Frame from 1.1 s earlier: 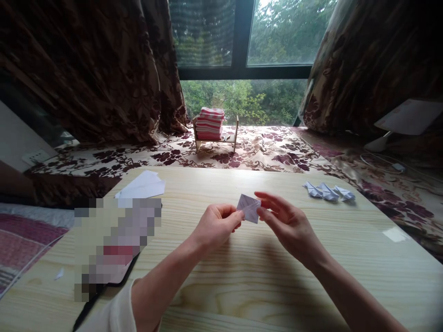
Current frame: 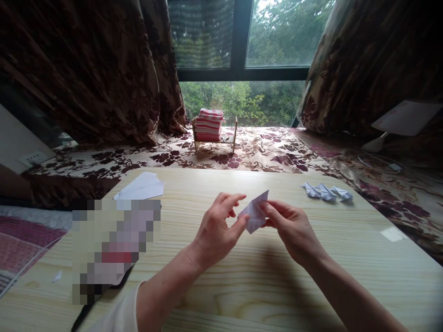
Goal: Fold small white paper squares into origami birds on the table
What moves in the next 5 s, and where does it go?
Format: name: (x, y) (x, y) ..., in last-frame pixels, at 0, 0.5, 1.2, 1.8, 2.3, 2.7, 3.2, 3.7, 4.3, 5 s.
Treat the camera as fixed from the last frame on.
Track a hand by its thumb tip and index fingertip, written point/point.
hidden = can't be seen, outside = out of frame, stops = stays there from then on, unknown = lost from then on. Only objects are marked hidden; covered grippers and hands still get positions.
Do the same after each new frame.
creased white origami paper: (254, 212) (253, 213) (250, 212) (243, 211) (233, 202) (235, 207) (228, 211) (227, 209) (242, 237) (247, 245)
left hand: (244, 215)/(249, 201) (244, 216)/(251, 204) (241, 214)/(247, 208) (236, 203)/(243, 213) (230, 197)/(236, 204) (233, 199)/(237, 210) (225, 194)/(229, 202) (221, 191)/(224, 200) (235, 215)/(237, 227) (237, 224)/(231, 227)
right hand: (260, 203)/(252, 205) (260, 203)/(251, 207) (256, 206)/(246, 210) (246, 222)/(239, 213) (245, 226)/(239, 229) (240, 228)/(233, 218) (247, 231)/(237, 235) (251, 222)/(245, 226) (247, 219)/(253, 228) (248, 225)/(252, 231)

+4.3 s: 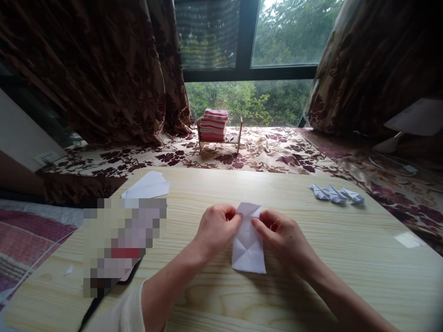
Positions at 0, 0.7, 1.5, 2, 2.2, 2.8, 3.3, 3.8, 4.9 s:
creased white origami paper: (248, 238) (253, 247) (250, 243) (251, 245) (252, 246) (253, 246) (252, 246) (250, 250) (246, 246)
left hand: (241, 215)/(243, 227) (242, 225)/(236, 227) (239, 220)/(236, 226) (241, 224)/(240, 226) (243, 227)/(241, 227) (243, 229)/(246, 228) (241, 229)/(245, 230) (243, 230)/(243, 235) (238, 236)/(242, 239)
right hand: (253, 220)/(259, 229) (254, 226)/(258, 233) (256, 228)/(261, 235) (256, 229)/(258, 234) (255, 229)/(259, 237) (257, 229)/(258, 236) (255, 229)/(256, 237) (253, 234)/(248, 237) (271, 242)/(244, 233)

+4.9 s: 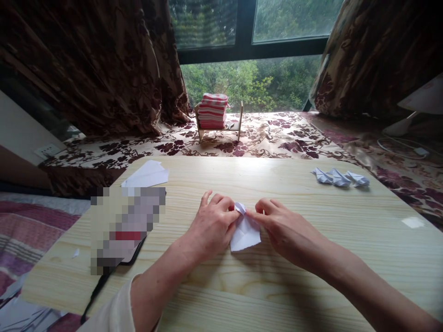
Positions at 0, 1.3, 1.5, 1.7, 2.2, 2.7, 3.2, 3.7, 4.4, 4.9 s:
left hand: (236, 220)/(240, 222) (242, 216)/(240, 221) (238, 219)/(240, 220) (241, 220)/(241, 219) (228, 218)/(241, 214) (232, 222)/(238, 221) (233, 222)/(240, 222) (243, 234)/(252, 225) (245, 236)/(250, 225) (244, 237)/(249, 224)
right hand: (269, 225)/(242, 217) (260, 231)/(249, 224) (265, 227)/(247, 222) (253, 220)/(248, 220) (247, 217)/(249, 224) (254, 222)/(245, 221) (265, 227)/(244, 221) (267, 228)/(246, 223) (268, 217)/(241, 198) (260, 212)/(240, 205)

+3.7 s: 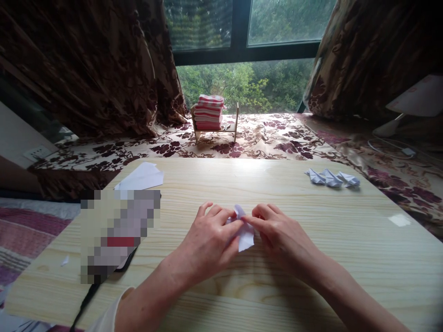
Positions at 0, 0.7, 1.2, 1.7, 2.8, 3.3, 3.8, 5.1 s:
left hand: (238, 236)/(247, 227) (240, 239)/(245, 227) (239, 240)/(244, 226) (238, 241)/(243, 224) (239, 241)/(243, 225) (238, 241)/(243, 223) (240, 239)/(244, 224) (226, 225)/(235, 219)
right hand: (263, 230)/(241, 225) (263, 219)/(236, 200) (255, 214)/(236, 206) (239, 211)/(229, 207) (241, 216)/(236, 218) (242, 218)/(235, 221) (247, 220)/(240, 223) (255, 223)/(235, 223)

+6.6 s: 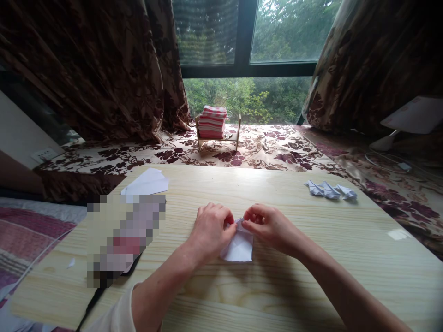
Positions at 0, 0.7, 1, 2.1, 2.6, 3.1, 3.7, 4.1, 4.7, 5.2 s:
creased white origami paper: (239, 243) (241, 227) (242, 226) (240, 236) (251, 235) (257, 233) (238, 192) (256, 197) (250, 199) (233, 194)
left hand: (235, 224)/(233, 228) (239, 218)/(239, 220) (239, 218)/(243, 213) (243, 208)/(244, 215) (242, 208)/(240, 219) (245, 218)/(244, 220) (224, 195)/(218, 197) (242, 207)/(239, 212) (245, 211)/(242, 214) (235, 204)/(230, 209)
right hand: (244, 223)/(245, 225) (247, 212)/(248, 215) (249, 211)/(248, 214) (243, 213)/(248, 228) (247, 207)/(250, 221) (252, 210)/(256, 222) (256, 197)/(250, 205) (242, 208)/(245, 216) (242, 214)/(239, 221) (260, 195)/(260, 207)

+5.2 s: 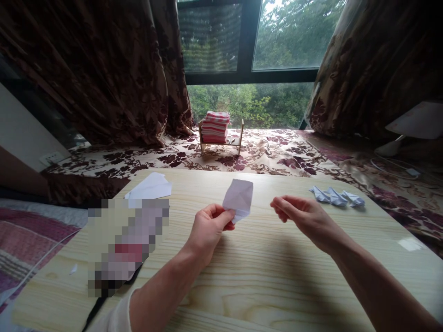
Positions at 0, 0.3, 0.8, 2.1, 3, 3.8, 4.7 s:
creased white origami paper: (238, 200) (250, 209) (244, 226) (243, 225) (241, 223) (243, 231) (245, 230)
left hand: (241, 211)/(235, 215) (248, 216)/(244, 220) (238, 224)/(232, 235) (247, 256)/(253, 249) (244, 259)/(252, 244) (232, 223)/(235, 223) (237, 224)/(238, 228)
right hand: (266, 202)/(266, 214) (253, 215)/(256, 225) (250, 227)/(261, 237) (252, 219)/(254, 231) (249, 227)/(257, 235) stops

